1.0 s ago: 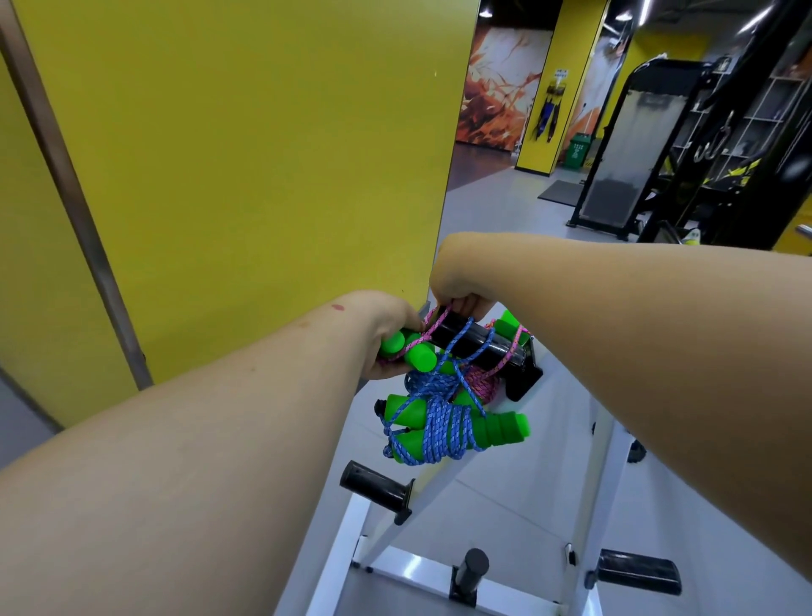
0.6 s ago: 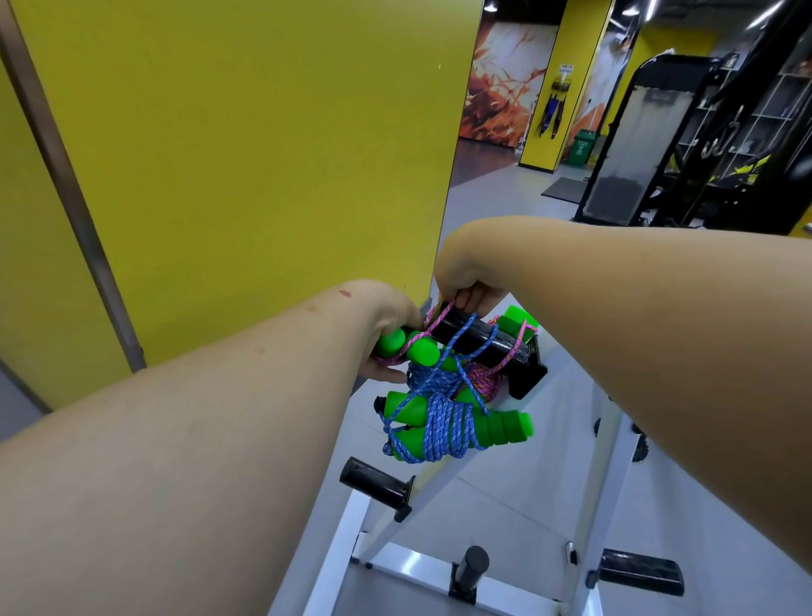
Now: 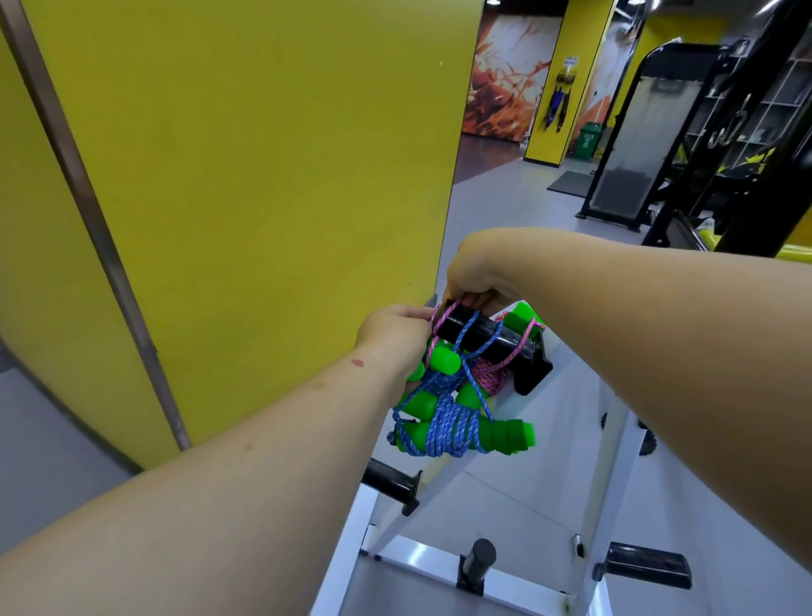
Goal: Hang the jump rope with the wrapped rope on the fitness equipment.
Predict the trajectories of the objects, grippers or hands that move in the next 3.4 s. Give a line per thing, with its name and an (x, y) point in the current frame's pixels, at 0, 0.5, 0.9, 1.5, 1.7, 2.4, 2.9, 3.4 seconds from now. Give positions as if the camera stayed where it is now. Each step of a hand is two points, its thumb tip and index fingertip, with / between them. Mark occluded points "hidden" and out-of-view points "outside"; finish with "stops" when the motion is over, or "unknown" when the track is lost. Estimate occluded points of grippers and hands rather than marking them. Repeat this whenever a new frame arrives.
left hand: (424, 330)/(443, 318) (445, 318)/(442, 322) (456, 316)/(445, 312) (467, 320)/(458, 327) (474, 331)/(462, 339) (490, 368)/(408, 309) (492, 376)/(411, 316) (464, 399)/(426, 329)
right hand: (452, 292)/(457, 304) (454, 289)/(457, 303) (456, 290)/(458, 306) (468, 297)/(471, 306) (466, 297)/(471, 310) (493, 332)/(487, 325) (484, 336)/(484, 330) (491, 350)/(487, 335)

